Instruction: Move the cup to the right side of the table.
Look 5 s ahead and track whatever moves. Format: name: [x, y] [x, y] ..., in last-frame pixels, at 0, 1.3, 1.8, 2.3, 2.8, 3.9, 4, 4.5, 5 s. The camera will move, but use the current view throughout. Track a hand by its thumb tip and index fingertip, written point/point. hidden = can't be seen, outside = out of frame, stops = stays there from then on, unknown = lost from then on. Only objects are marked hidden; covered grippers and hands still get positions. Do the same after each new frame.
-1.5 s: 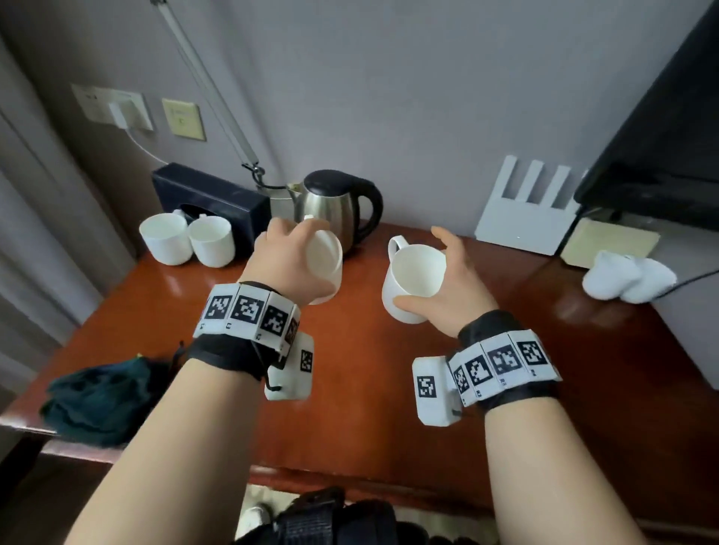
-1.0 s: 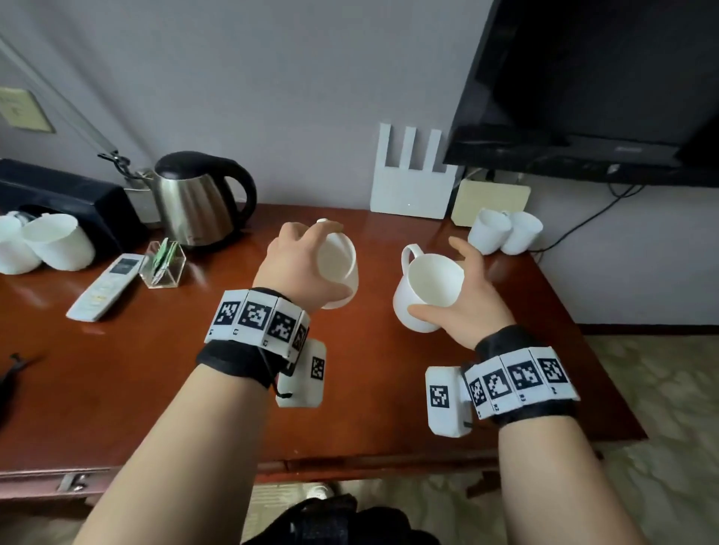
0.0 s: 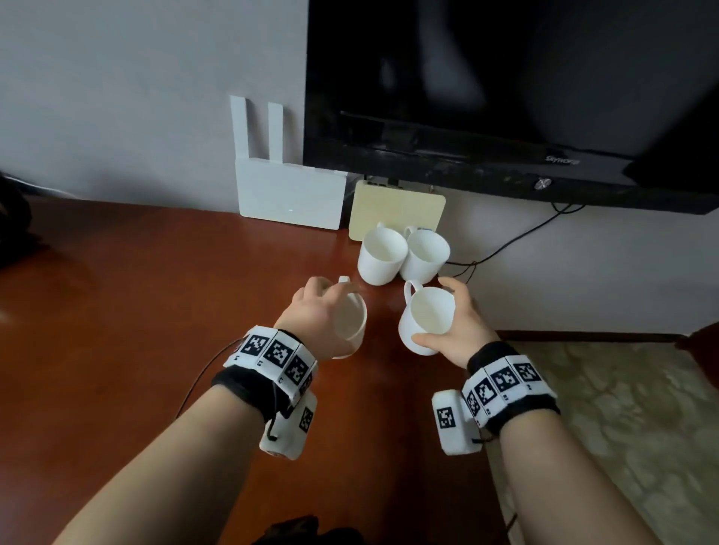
white ceramic cup: [348, 323] [393, 301] [386, 304] stops
white ceramic cup: [427, 319] [429, 300] [437, 300] stops
left hand: [356, 343]/[358, 282] [408, 320]/[381, 263] [338, 328]/[317, 257] outside outside outside outside outside outside
right hand: [417, 338]/[440, 279] [426, 319]/[442, 267] [379, 316]/[393, 251] [87, 320]/[103, 238] outside outside outside outside outside

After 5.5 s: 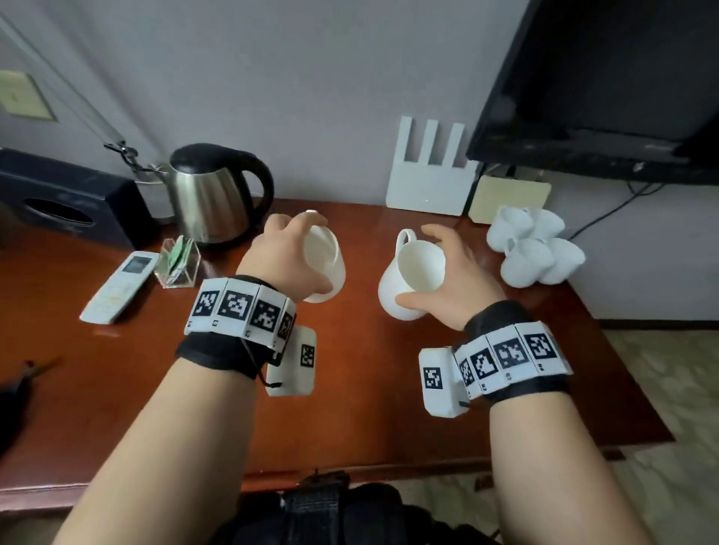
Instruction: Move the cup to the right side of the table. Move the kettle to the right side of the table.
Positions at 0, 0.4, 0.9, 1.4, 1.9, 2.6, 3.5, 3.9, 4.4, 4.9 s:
white ceramic cup: [324, 263] [428, 265] [481, 262] [543, 299] [556, 300] [562, 300] [557, 297] stops
white ceramic cup: [412, 278] [500, 287] [545, 275] [589, 295] [598, 296] [595, 297] stops
left hand: [324, 281]/[324, 218] [425, 284]/[435, 226] [480, 275]/[489, 232] [559, 313]/[543, 270] [572, 314]/[546, 281] [583, 313]/[549, 275] [513, 294]/[485, 233] [344, 328]/[302, 256] [276, 282]/[230, 218] [225, 213]/[184, 163]
right hand: [398, 298]/[421, 227] [490, 303]/[514, 244] [539, 286]/[558, 244] [591, 312]/[581, 271] [597, 310]/[587, 275] [594, 312]/[586, 280] [520, 275]/[520, 216] [385, 281]/[370, 245] [353, 235]/[337, 196] [323, 201]/[312, 170]

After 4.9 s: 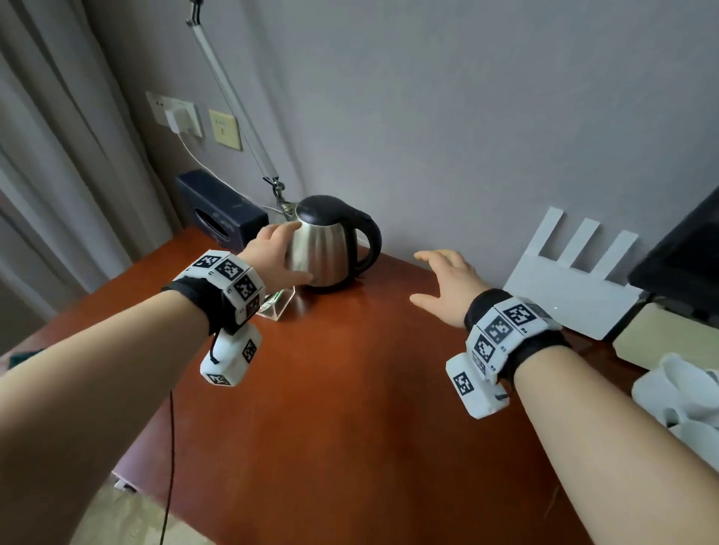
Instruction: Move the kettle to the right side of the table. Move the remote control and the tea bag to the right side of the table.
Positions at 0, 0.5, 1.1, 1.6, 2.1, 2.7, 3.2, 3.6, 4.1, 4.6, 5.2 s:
steel electric kettle with black lid: [326, 242] [326, 242] [330, 248] [365, 236] [450, 274] [552, 331] [565, 334] [574, 337] stops
left hand: [311, 276]/[296, 221] [292, 228]/[290, 187] [300, 240]/[306, 201] [333, 231]/[341, 187] [424, 273]/[429, 228] [555, 338]/[550, 281] [573, 333]/[562, 288] [584, 336]/[570, 293] [590, 335]/[577, 277] [487, 315]/[489, 251] [220, 310]/[219, 268]
right hand: [412, 293]/[414, 254] [357, 243]/[369, 211] [348, 228]/[357, 212] [389, 221]/[397, 207] [496, 264]/[501, 248] [628, 334]/[627, 312] [639, 333]/[639, 313] [650, 334]/[651, 314] [657, 338]/[665, 305] [526, 312]/[537, 266] [275, 308]/[291, 264]

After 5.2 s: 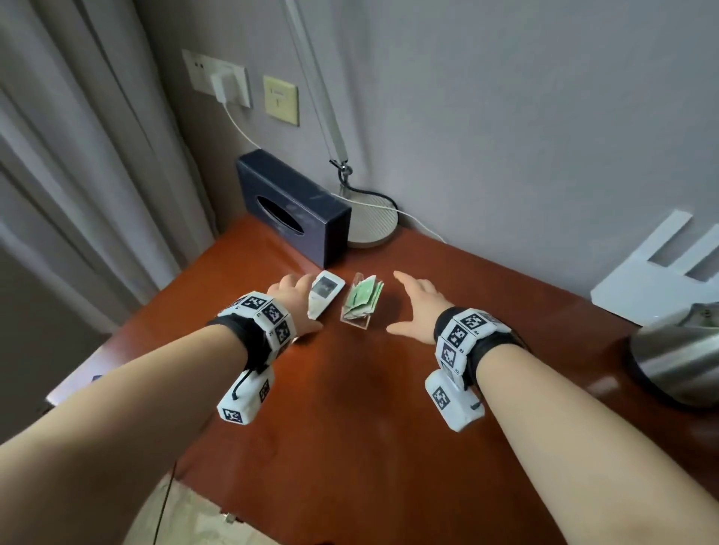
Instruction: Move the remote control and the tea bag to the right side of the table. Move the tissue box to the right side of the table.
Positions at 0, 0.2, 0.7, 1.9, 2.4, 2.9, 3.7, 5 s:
white remote control: [316, 301] [316, 301] [319, 301] outside outside outside outside outside
clear holder of green tea bags: [362, 300] [362, 300] [369, 305] outside outside [699, 446] [674, 441] [683, 439]
left hand: [321, 326]/[310, 274] [317, 337]/[307, 288] [314, 336]/[308, 294] outside/[714, 479] outside [711, 482]/[690, 402] [680, 470]/[672, 401] [375, 279]/[375, 225]
right hand: [389, 326]/[396, 273] [368, 331]/[381, 270] [360, 321]/[380, 269] outside outside [713, 484]/outside [718, 491]/[716, 462] [447, 296]/[463, 246]

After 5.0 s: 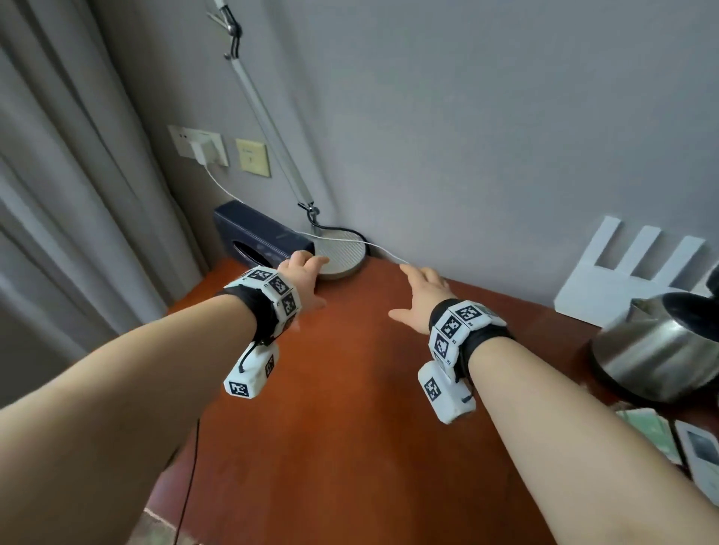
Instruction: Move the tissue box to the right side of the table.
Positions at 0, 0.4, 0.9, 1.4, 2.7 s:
dark navy tissue box: [261, 239] [261, 239] [294, 277] [363, 302] [483, 319]
left hand: [326, 300]/[324, 253] [234, 269]/[240, 234] [242, 266]/[249, 219] [309, 291]/[316, 252] [456, 292]/[437, 253]
right hand: [390, 309]/[403, 264] [286, 268]/[314, 225] [308, 281]/[323, 246] [396, 307]/[408, 267] [554, 321]/[585, 304]

